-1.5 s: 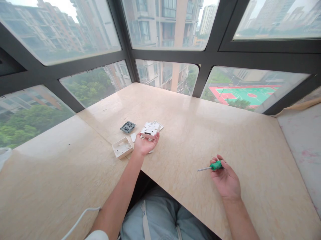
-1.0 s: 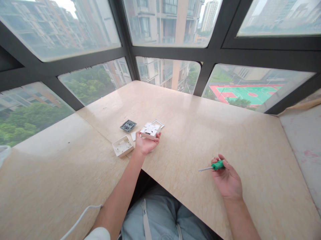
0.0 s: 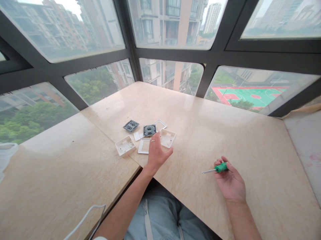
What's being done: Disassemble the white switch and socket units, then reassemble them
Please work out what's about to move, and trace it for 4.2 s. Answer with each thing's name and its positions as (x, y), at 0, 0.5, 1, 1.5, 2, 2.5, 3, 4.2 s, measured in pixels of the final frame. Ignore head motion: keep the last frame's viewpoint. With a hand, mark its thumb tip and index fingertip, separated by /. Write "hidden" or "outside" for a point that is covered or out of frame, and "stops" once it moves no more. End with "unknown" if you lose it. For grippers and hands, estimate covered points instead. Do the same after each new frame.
dark gray switch module with white back: (149, 131) (149, 131) (150, 129) (149, 123) (148, 124) (146, 127) (147, 126) (144, 122)
left hand: (173, 146)/(163, 134) (167, 140)/(158, 130) (150, 132)/(150, 121) (148, 131)/(152, 118) (149, 130)/(147, 121) (148, 133)/(142, 127) (148, 133)/(143, 130) (146, 121)/(140, 121)

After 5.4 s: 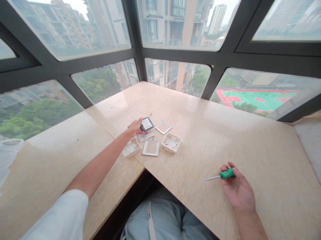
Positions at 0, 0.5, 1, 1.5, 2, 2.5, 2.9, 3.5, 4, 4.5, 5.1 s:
green-handled screwdriver: (223, 175) (223, 175) (220, 170) (218, 162) (183, 140) (177, 134) stops
right hand: (232, 168)/(231, 163) (233, 168)/(230, 164) (232, 167)/(229, 164) (229, 168)/(231, 168) (181, 144)/(183, 144) (180, 146)/(182, 136) (239, 185)/(230, 185) (242, 199)/(239, 199) (241, 198)/(236, 197) (222, 197)/(220, 188) (229, 206)/(223, 203)

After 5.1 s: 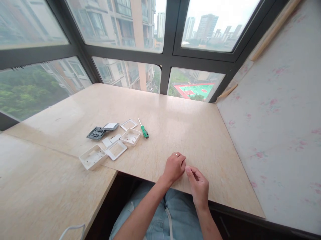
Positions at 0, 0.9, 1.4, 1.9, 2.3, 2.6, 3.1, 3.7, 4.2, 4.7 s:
left hand: (183, 161)/(186, 163) (182, 160)/(186, 160) (183, 160)/(186, 159) (182, 158)/(184, 158) (173, 172)/(175, 172) (159, 201)/(161, 204) (161, 189)/(166, 181) (166, 178)/(171, 173) (168, 182)/(173, 174) unknown
right hand: (187, 168)/(185, 169) (178, 189)/(178, 193) (177, 199)/(172, 193) (183, 181)/(180, 181) (187, 176)/(183, 176) (186, 176)/(183, 176) (187, 175)/(185, 174) (188, 177)/(185, 175) (188, 178)/(186, 175) (189, 175)/(187, 173)

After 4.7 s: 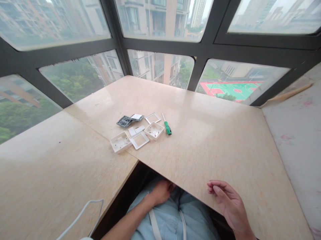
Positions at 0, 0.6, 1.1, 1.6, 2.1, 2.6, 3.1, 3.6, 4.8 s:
white plastic mounting box: (121, 142) (121, 142) (121, 142) (121, 142) (121, 142) (120, 143) (121, 142) (119, 139) (128, 141)

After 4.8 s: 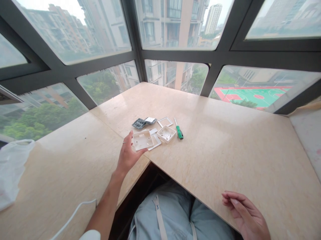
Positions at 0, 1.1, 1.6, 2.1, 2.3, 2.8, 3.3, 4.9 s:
white plastic mounting box: (142, 141) (144, 142) (135, 141) (168, 141) (186, 146) (226, 172) (225, 174) (220, 173)
left hand: (146, 148)/(133, 130) (147, 148)/(136, 134) (140, 144)/(128, 136) (170, 151)/(160, 134) (186, 159)/(178, 137) (220, 182)/(221, 157) (220, 185)/(221, 159) (134, 135)/(134, 134)
right hand: (234, 199)/(228, 195) (235, 200)/(228, 197) (234, 200)/(229, 196) (234, 199)/(228, 196) (235, 198)/(229, 195) (242, 197)/(236, 195) (244, 197)/(238, 196) (221, 182)/(217, 180)

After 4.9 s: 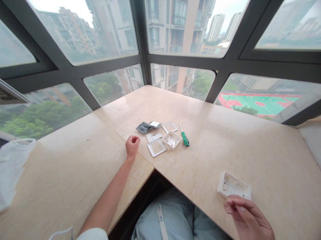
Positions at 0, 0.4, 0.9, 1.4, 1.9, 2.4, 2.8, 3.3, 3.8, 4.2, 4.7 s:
white plastic mounting box: (234, 187) (234, 187) (234, 187) (234, 187) (234, 187) (234, 187) (234, 187) (233, 183) (237, 184) (240, 185) (243, 186)
dark gray socket module: (143, 127) (143, 127) (143, 127) (140, 131) (148, 128) (211, 159) (244, 184) (240, 189) stops
left hand: (138, 139)/(138, 139) (156, 161)/(157, 162) (165, 167)/(165, 171) (166, 167)/(166, 170) (164, 164)/(168, 165) (166, 162)/(168, 163) (181, 168)/(181, 167) (222, 196)/(226, 167) (228, 196)/(229, 170) (230, 198)/(230, 171) (233, 200)/(229, 171)
right hand: (235, 199)/(229, 196) (158, 134)/(153, 134) (148, 132)/(136, 123) (145, 136)/(135, 123) (148, 139)/(146, 123) (206, 172)/(209, 147) (238, 194)/(246, 173) (236, 202)/(244, 174) (231, 199)/(240, 171) (235, 201)/(246, 175) (239, 204)/(251, 181)

